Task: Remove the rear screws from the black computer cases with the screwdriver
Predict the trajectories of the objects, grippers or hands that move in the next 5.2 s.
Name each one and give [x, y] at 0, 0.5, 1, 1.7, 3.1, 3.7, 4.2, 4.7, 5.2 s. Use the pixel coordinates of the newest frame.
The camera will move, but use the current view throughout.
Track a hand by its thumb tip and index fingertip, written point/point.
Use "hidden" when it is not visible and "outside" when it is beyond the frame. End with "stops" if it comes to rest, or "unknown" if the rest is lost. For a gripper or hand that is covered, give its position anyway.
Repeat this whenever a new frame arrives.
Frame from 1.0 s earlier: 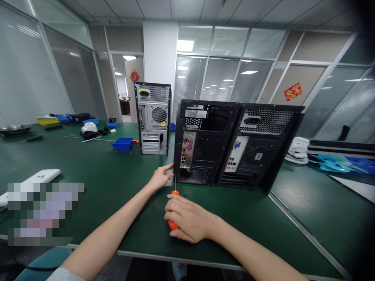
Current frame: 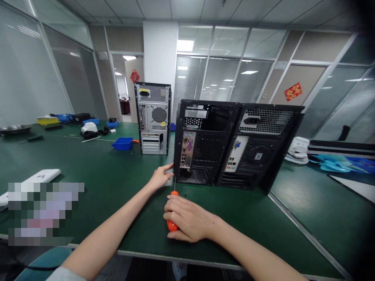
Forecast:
right hand: [165, 242]/[165, 220] [165, 243]/[164, 220] [164, 250]/[165, 222] [165, 252]/[166, 223] [163, 244]/[172, 224] [164, 238]/[166, 221] [166, 239]/[168, 224] [165, 244]/[170, 227] [165, 234]/[165, 222]

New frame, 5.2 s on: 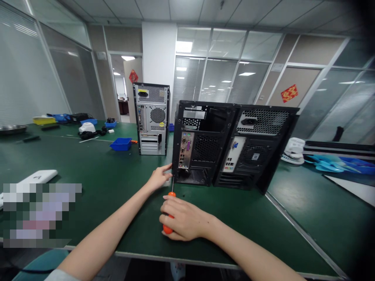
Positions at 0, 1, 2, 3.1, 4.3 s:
orange and black screwdriver: [171, 203] [172, 203] [172, 202] [175, 200] [209, 187]
right hand: [163, 235]/[163, 223] [160, 234]/[164, 220] [159, 230]/[165, 218] [169, 209]/[168, 210] [209, 198]/[221, 182]

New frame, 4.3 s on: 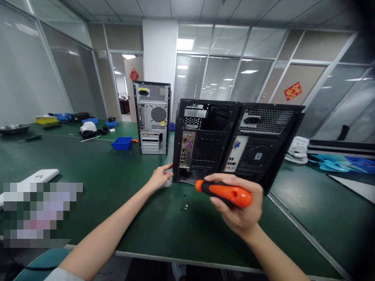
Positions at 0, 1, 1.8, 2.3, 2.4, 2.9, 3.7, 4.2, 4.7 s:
orange and black screwdriver: [211, 188] [238, 191] [234, 201] [231, 201] [230, 201] [229, 199] [245, 203] [283, 181] [342, 147]
small metal screw: [186, 205] [188, 206] [192, 177] [189, 179] [188, 180] [186, 181] [196, 188] hidden hidden
left hand: [173, 174]/[174, 162] [185, 215]/[183, 209] [188, 180]/[185, 171] [187, 180]/[185, 174] [187, 180]/[185, 174] [186, 181]/[184, 178] [192, 185]/[192, 182] [195, 150]/[198, 144] [235, 137]/[222, 124]
right hand: [210, 199]/[224, 184] [243, 198]/[262, 197] [241, 212]/[263, 211] [238, 212]/[257, 210] [237, 212]/[256, 210] [237, 209]/[262, 203] [268, 206]/[287, 211] unknown

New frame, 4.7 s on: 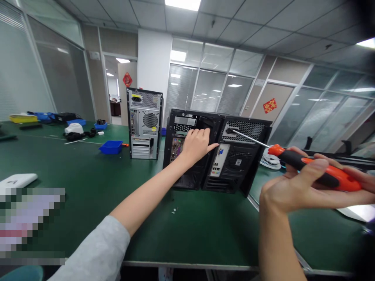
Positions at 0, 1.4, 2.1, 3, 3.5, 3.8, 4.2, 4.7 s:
orange and black screwdriver: [288, 156] [254, 157] [247, 154] [241, 143] [241, 140] stops
left hand: [217, 145]/[207, 133] [215, 139]/[208, 141] stops
right hand: [319, 157]/[344, 169] [261, 161]/[292, 166] [247, 160]/[276, 166] [244, 153]/[251, 149] [257, 146]/[251, 142] [250, 146]/[258, 144] [249, 143]/[255, 144] [272, 146]/[258, 150]

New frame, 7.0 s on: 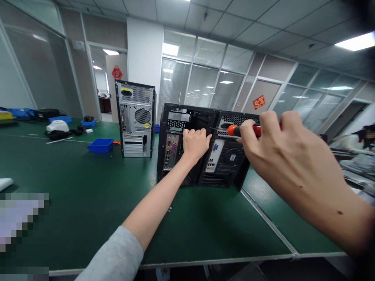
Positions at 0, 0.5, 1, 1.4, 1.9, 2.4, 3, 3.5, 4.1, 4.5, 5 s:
right hand: [259, 137]/[252, 133] [265, 140]/[252, 140] [258, 133]/[257, 141] [259, 132]/[255, 135] [260, 130]/[256, 128] [258, 127]/[255, 131] [256, 127]/[256, 132] [246, 134]/[259, 137] [246, 135]/[262, 139] [247, 135]/[258, 140] [242, 136]/[262, 144]

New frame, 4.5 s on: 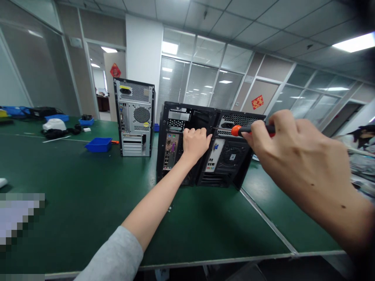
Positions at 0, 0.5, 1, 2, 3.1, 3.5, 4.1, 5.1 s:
right hand: [250, 134]/[262, 140] [245, 135]/[266, 143] [243, 134]/[267, 145] [243, 136]/[269, 148] [289, 141]/[271, 149] [284, 136]/[272, 145] [281, 137]/[272, 141] [261, 141]/[269, 130]

